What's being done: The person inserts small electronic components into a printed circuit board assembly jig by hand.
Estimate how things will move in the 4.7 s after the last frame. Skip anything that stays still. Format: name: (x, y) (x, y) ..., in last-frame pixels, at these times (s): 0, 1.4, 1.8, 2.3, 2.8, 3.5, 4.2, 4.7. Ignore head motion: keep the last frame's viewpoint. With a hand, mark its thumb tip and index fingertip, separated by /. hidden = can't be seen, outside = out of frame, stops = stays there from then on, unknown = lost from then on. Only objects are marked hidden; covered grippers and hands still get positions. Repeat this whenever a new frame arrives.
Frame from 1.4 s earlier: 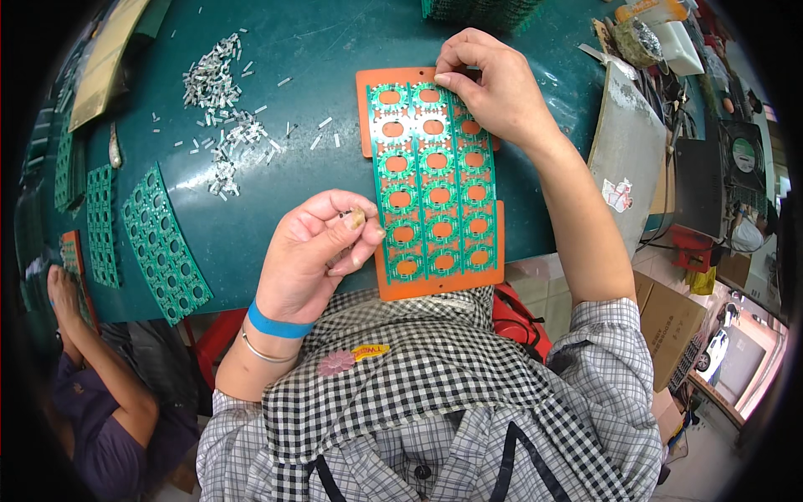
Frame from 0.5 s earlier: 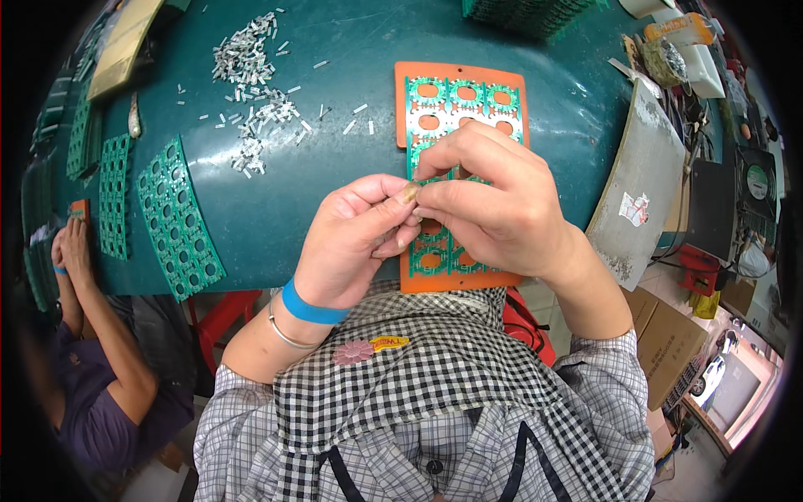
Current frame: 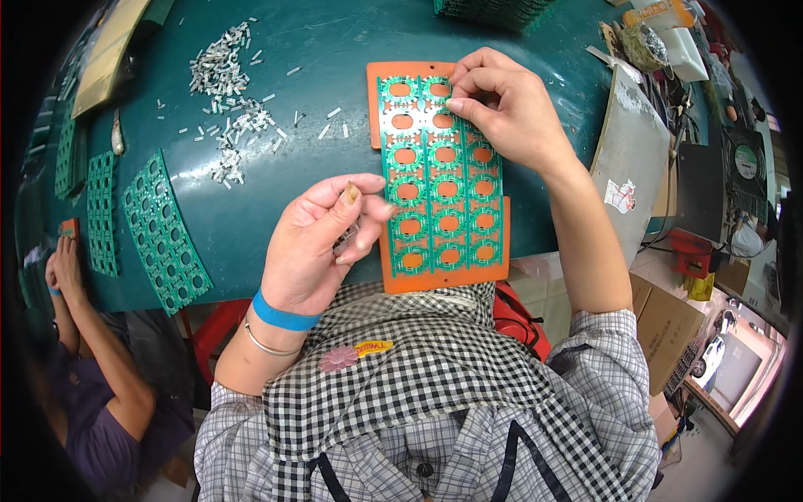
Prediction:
handful of small white components: (346, 233) (382, 224) (396, 218) (385, 207) (390, 209) (399, 220) (384, 236) (380, 227)
left hand: (353, 186)/(379, 177) (392, 217)/(414, 201) (398, 216)/(419, 216) (383, 204)/(403, 206) (388, 211)/(406, 211) (396, 216)/(412, 217) (408, 226)/(425, 220) (406, 223)/(426, 217)
right hand: (456, 102)/(463, 98) (412, 209)/(418, 197) (454, 159)/(453, 156) (468, 136)/(470, 130) (458, 132)/(457, 124) (415, 219)/(422, 204) (435, 206)/(442, 204) (452, 199)/(453, 197)

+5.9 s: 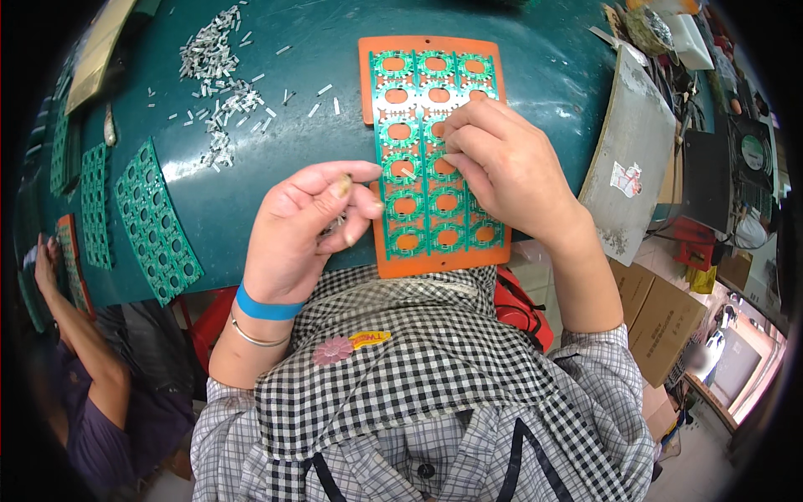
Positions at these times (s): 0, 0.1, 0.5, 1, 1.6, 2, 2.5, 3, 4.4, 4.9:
handful of small white components: (336, 223) (349, 214) (392, 215) hidden hidden hidden (333, 144) (335, 179) (309, 102) (280, 142)
left hand: (344, 179)/(374, 170) (365, 191)/(390, 187) (397, 210)/(410, 205) (405, 175)/(408, 161) (398, 174)/(391, 162) (409, 183)/(408, 171) (336, 139)/(348, 137) (369, 173)/(377, 160) (314, 96)/(313, 106) (284, 108)/(300, 105)
right hand: (458, 157)/(461, 146) (459, 158)/(462, 146) (417, 213)/(421, 200) (474, 184)/(483, 179) (472, 183)/(479, 180) (474, 184)/(479, 180) (464, 183)/(470, 175) (447, 193)/(458, 175) (470, 220)/(477, 217) (456, 227)/(468, 223)

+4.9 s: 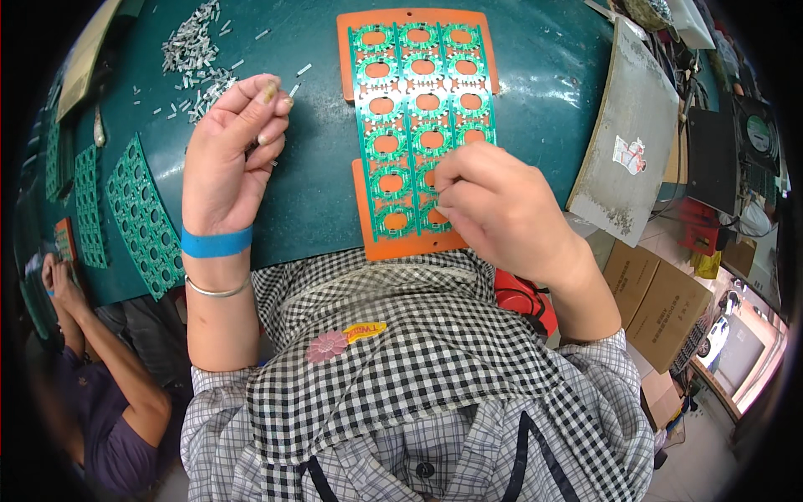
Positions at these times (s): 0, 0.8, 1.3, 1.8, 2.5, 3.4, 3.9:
handful of small white components: (261, 125) (252, 127) (255, 129) (265, 136) (306, 152) (263, 142) (301, 129)
left hand: (263, 91)/(281, 87) (242, 95)/(259, 67) (244, 97)/(263, 70) (258, 86)/(280, 76) (316, 107)/(337, 83) (257, 99)/(284, 75) (304, 112)/(326, 97)
right hand: (450, 206)/(462, 202) (490, 38)/(493, 35) (481, 23)/(483, 21) (467, 28)/(470, 20) (401, 83)/(407, 72) (485, 53)/(490, 50) (477, 61)/(481, 51)

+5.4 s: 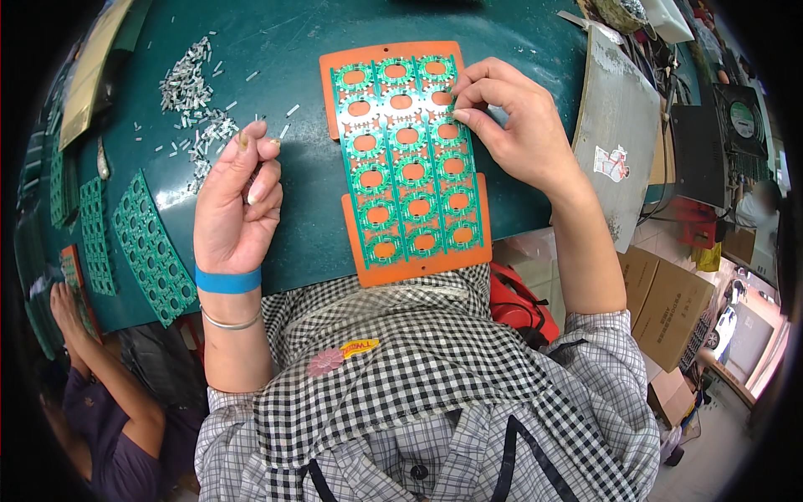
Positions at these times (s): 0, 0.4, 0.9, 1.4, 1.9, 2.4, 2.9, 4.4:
handful of small white components: (251, 179) (272, 181) (301, 175) (292, 201) (275, 193) (279, 188) (286, 192) hidden
left hand: (246, 142)/(264, 119) (273, 150)/(298, 127) (306, 172)/(326, 150) (333, 180)/(341, 144) (275, 153)/(293, 147) (278, 152)/(298, 147) (303, 171)/(320, 166) unknown
right hand: (464, 110)/(474, 109) (465, 108)/(461, 102) (461, 123)/(462, 111) (355, 160)/(360, 156) (478, 146)/(488, 147) (468, 148)/(470, 138) (468, 155)/(466, 142) (473, 144)/(474, 137)

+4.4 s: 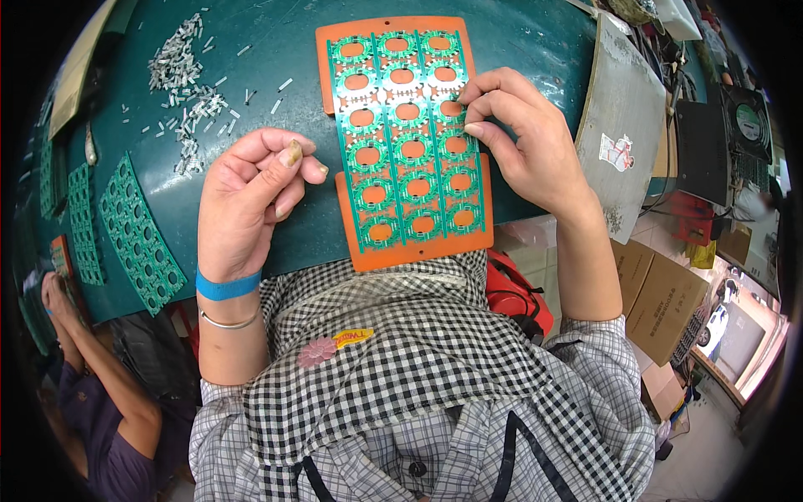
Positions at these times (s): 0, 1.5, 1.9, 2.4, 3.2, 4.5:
handful of small white components: hidden (302, 189) (231, 158) (236, 166) (247, 177) (310, 197)
right hand: (477, 124)/(479, 116) (389, 159)/(393, 142) (457, 118)/(468, 116) (485, 163)/(500, 163) (474, 165)/(481, 156) (348, 151)/(353, 140)

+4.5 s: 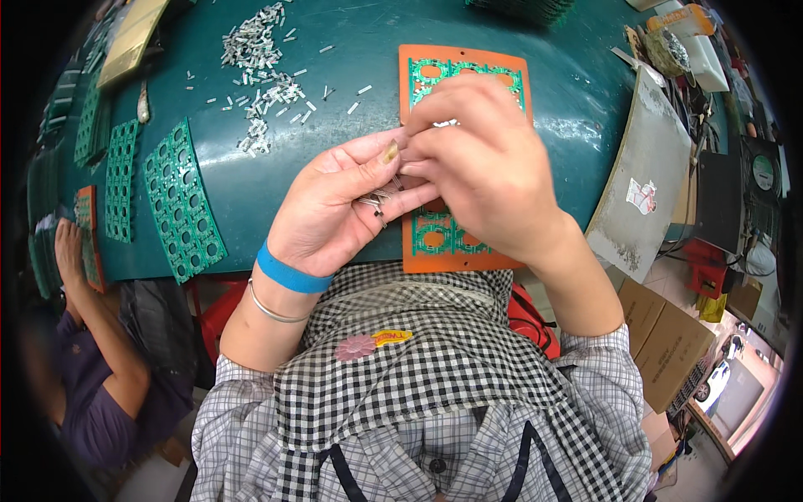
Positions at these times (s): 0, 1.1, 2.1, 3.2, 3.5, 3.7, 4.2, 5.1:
orange jig with green circuit board panel: (468, 154) (468, 154) (468, 154) (485, 181) (537, 131) (542, 144) (479, 174) (479, 174)
handful of small white components: (380, 195) (262, 105) (288, 134) (401, 256) (340, 186) (349, 168) (401, 172) (359, 147)
left hand: (396, 148)/(430, 126) (277, 74)/(288, 82) (285, 110)/(305, 97) (406, 249)/(420, 245) (338, 171)/(350, 171) (353, 152)/(358, 144) (410, 158)/(419, 147) (339, 123)/(361, 113)
right hand: (424, 160)/(434, 151) (527, 223)/(534, 223) (515, 225)/(527, 219) (548, 91)/(539, 108) (640, 170)/(621, 168) (561, 252)/(553, 224) (465, 317)/(451, 290) (467, 75)/(472, 72)

